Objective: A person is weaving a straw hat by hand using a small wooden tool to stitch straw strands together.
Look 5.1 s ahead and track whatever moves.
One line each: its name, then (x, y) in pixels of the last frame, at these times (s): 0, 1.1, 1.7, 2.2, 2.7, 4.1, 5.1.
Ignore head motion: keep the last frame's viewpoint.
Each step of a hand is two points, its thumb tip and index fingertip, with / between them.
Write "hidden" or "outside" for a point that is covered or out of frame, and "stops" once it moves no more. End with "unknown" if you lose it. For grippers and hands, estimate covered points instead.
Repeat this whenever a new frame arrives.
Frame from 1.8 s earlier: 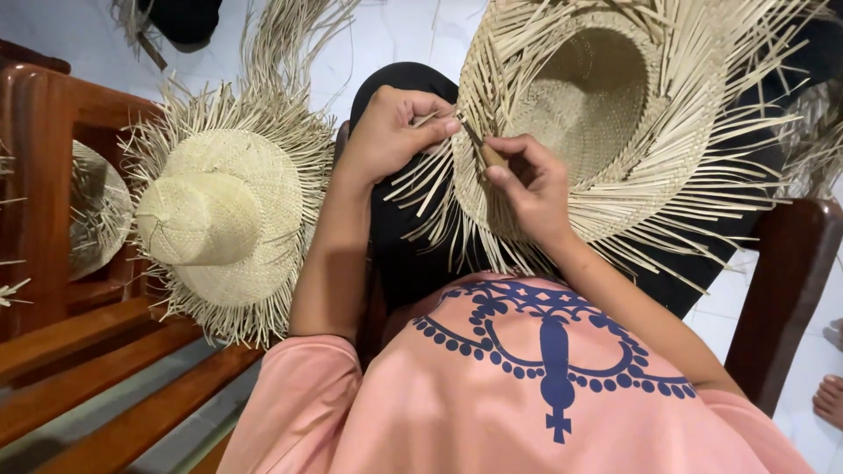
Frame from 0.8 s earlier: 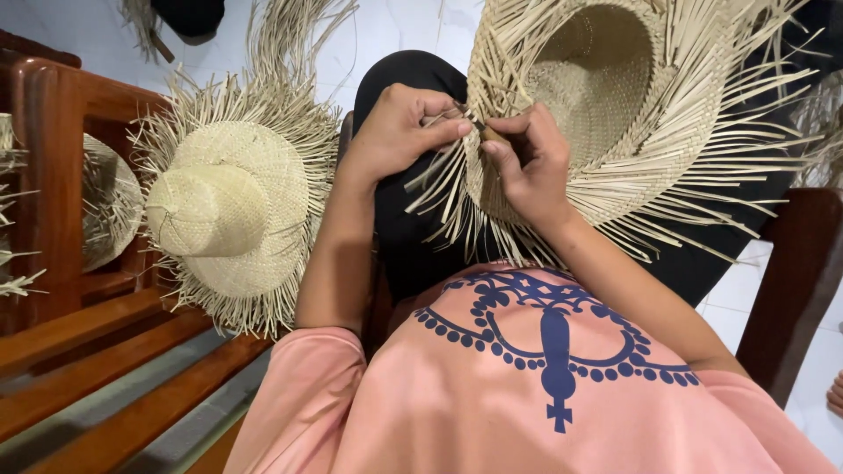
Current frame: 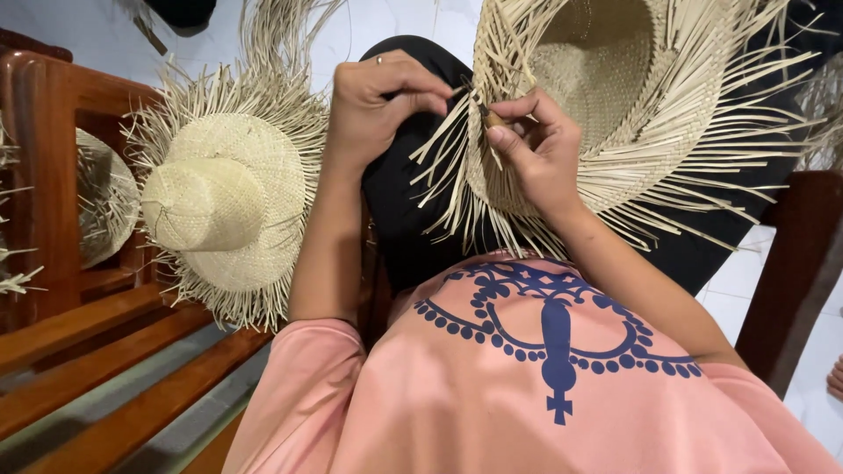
partly woven straw hat: (603, 72) (602, 77) (597, 76) (600, 81) (597, 85) (629, 108) (639, 113)
small wooden-handled stitching tool: (493, 118) (486, 121) (484, 122) (491, 148) (507, 172) hidden hidden
left hand: (454, 99)/(447, 92) (456, 78)/(458, 76) (467, 109)/(462, 98) (461, 103)/(464, 95) (461, 98)/(460, 86) (491, 47)/(497, 47) (494, 46)/(500, 50)
right hand: (486, 128)/(492, 113) (480, 127)/(486, 117) (480, 125)/(485, 118) (501, 154)/(487, 122) (516, 178)/(500, 144) (613, 93)/(611, 100) (602, 60)/(600, 36)

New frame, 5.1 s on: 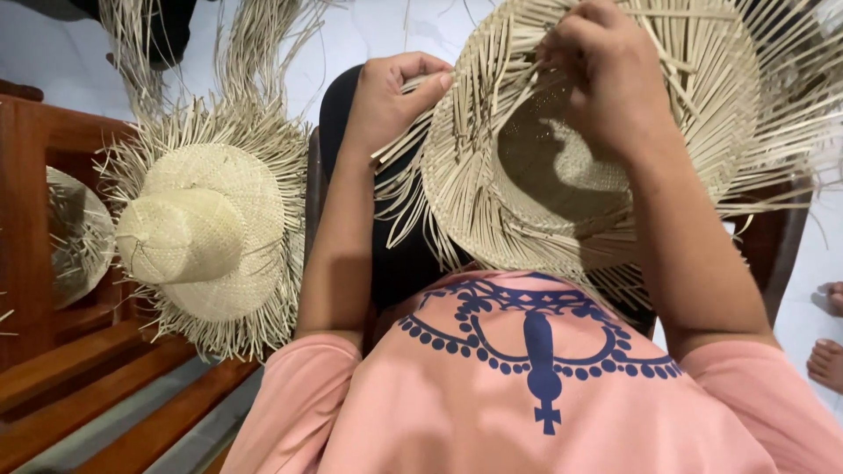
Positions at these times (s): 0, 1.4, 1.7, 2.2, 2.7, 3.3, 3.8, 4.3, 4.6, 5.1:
small wooden-handled stitching tool: hidden (534, 28) (525, 28) (508, 29) (501, 33) (501, 34) (495, 46) (505, 53) (502, 77) (496, 116)
left hand: (450, 77)/(457, 79) (451, 81)/(458, 80) (449, 78)/(457, 80) (449, 79)/(458, 73) (449, 80)/(456, 74) (449, 81)/(455, 75) (451, 85)/(457, 78) (447, 98)/(452, 93) (434, 99)/(433, 110) (439, 99)/(441, 107)
right hand: (553, 84)/(547, 63) (532, 69)/(542, 46) (528, 57)/(528, 61) (526, 47)/(543, 66) (522, 56)/(541, 61) (513, 67)/(528, 63) (517, 73)/(527, 65) (526, 69)/(520, 72) (508, 80)/(506, 97) (469, 116)/(472, 122)

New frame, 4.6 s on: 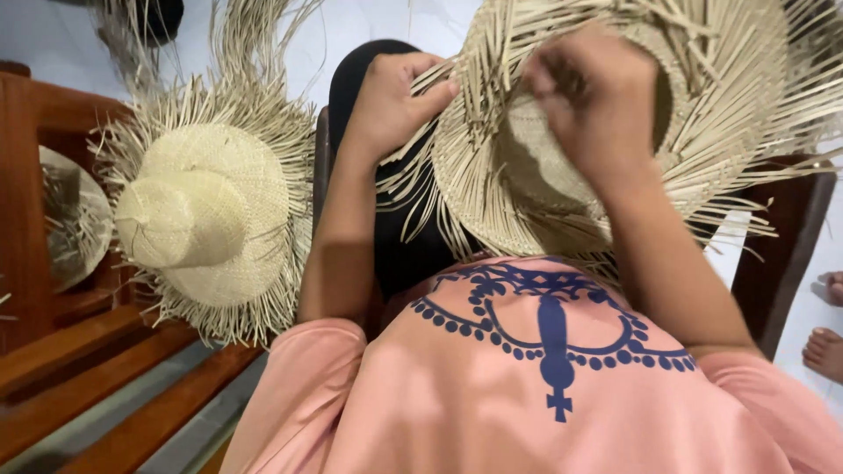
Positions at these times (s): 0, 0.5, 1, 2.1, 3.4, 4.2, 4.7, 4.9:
small wooden-handled stitching tool: (525, 59) (517, 101) (491, 135) (483, 126) (476, 127) (473, 128) (473, 129) (471, 122)
right hand: (534, 63)/(532, 80) (489, 100)/(492, 106) (484, 156)/(486, 113) (483, 141)/(480, 103) (475, 147)/(478, 112) (475, 150)/(478, 115) (475, 151)/(478, 115) (473, 143)/(476, 109)

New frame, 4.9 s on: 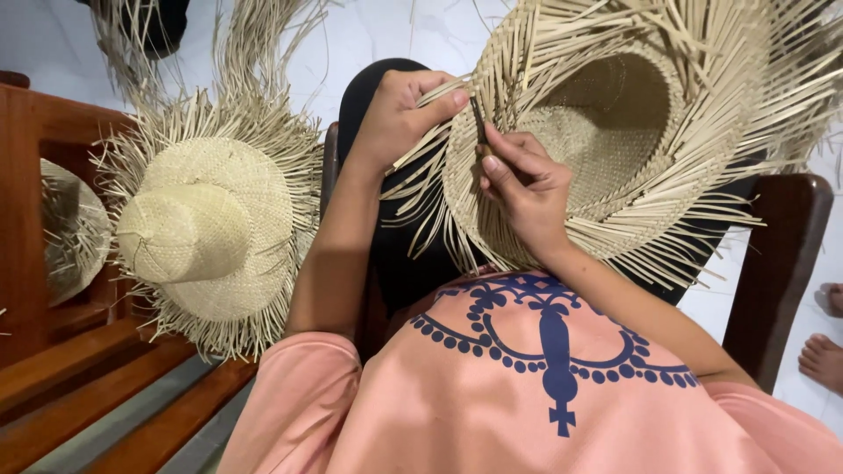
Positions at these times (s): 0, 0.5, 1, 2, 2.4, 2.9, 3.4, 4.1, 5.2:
partly woven straw hat: (606, 128) (599, 111) (598, 112) (597, 113) (599, 112) (601, 114) (602, 115) (601, 116) (593, 116)
small wooden-handled stitching tool: (482, 142) (480, 131) (484, 126) (485, 123) (489, 117) (486, 130) (485, 136) (484, 137) (477, 137)
left hand: (468, 94)/(465, 114) (466, 89)/(466, 107) (470, 94)/(474, 95) (457, 95)/(456, 96) (438, 93)/(452, 88) (464, 99)/(473, 103) (455, 98)/(458, 83) (463, 102)/(461, 86) (460, 111)/(461, 112)
right hand: (484, 162)/(487, 131) (482, 147)/(481, 122) (483, 138)/(487, 123) (483, 128)/(491, 118) (482, 126)/(495, 120) (483, 140)/(494, 132) (482, 146)/(492, 136) (483, 147)/(490, 137) (473, 145)/(483, 125)

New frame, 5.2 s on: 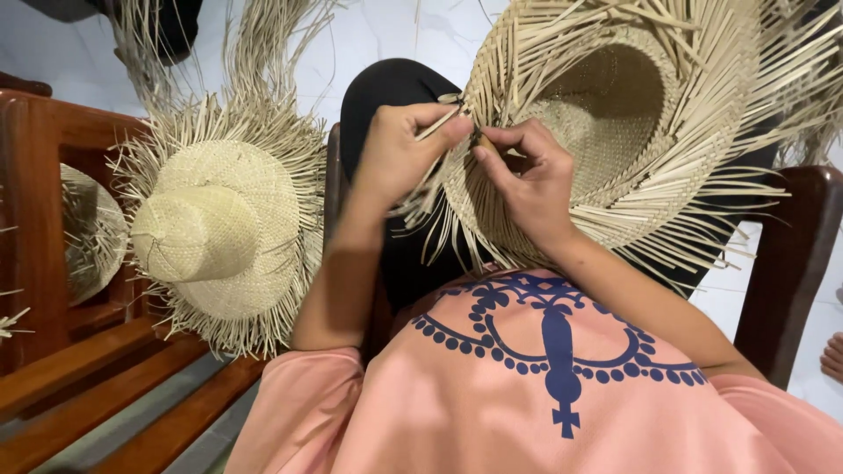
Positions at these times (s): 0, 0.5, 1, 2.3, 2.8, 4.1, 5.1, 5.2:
small wooden-handled stitching tool: (482, 140) (488, 160) (498, 180) (615, 101) hidden (534, 172) (492, 159) (490, 162)
left hand: (464, 113)/(465, 114) (461, 101)/(466, 97) (457, 98)/(463, 93) (463, 109)/(468, 103) (466, 115)/(471, 104) (464, 134)/(466, 139) (468, 127)/(471, 124) (467, 123)/(470, 129)
right hand: (478, 148)/(488, 127) (500, 164)/(487, 136) (507, 182)/(491, 157) (564, 76)/(560, 72) (531, 72)/(544, 67) (514, 186)/(508, 135) (501, 177)/(492, 151) (499, 179)/(492, 152)

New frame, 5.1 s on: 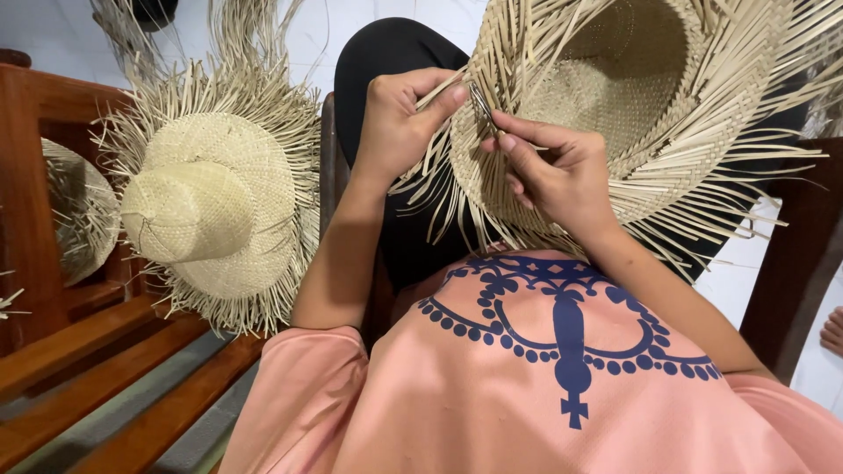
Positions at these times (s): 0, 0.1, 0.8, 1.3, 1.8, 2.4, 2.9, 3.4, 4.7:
small wooden-handled stitching tool: (493, 124) (490, 127) (485, 128) (482, 118) (477, 117) (483, 101) stops
left hand: (466, 88)/(470, 85) (465, 84)/(468, 91) (461, 83)/(461, 96) (462, 85)/(468, 88) (461, 81)/(432, 108) (461, 83)/(465, 91) (468, 94)/(469, 107) (444, 81)/(441, 66) (447, 62)/(448, 54)
right hand: (502, 143)/(492, 115) (500, 146)/(493, 116) (493, 145)/(487, 112) (490, 140)/(485, 109) (482, 133)/(481, 111) (489, 117)/(498, 108) (484, 109)/(490, 99) (476, 100)/(488, 94) (477, 110)/(483, 97)

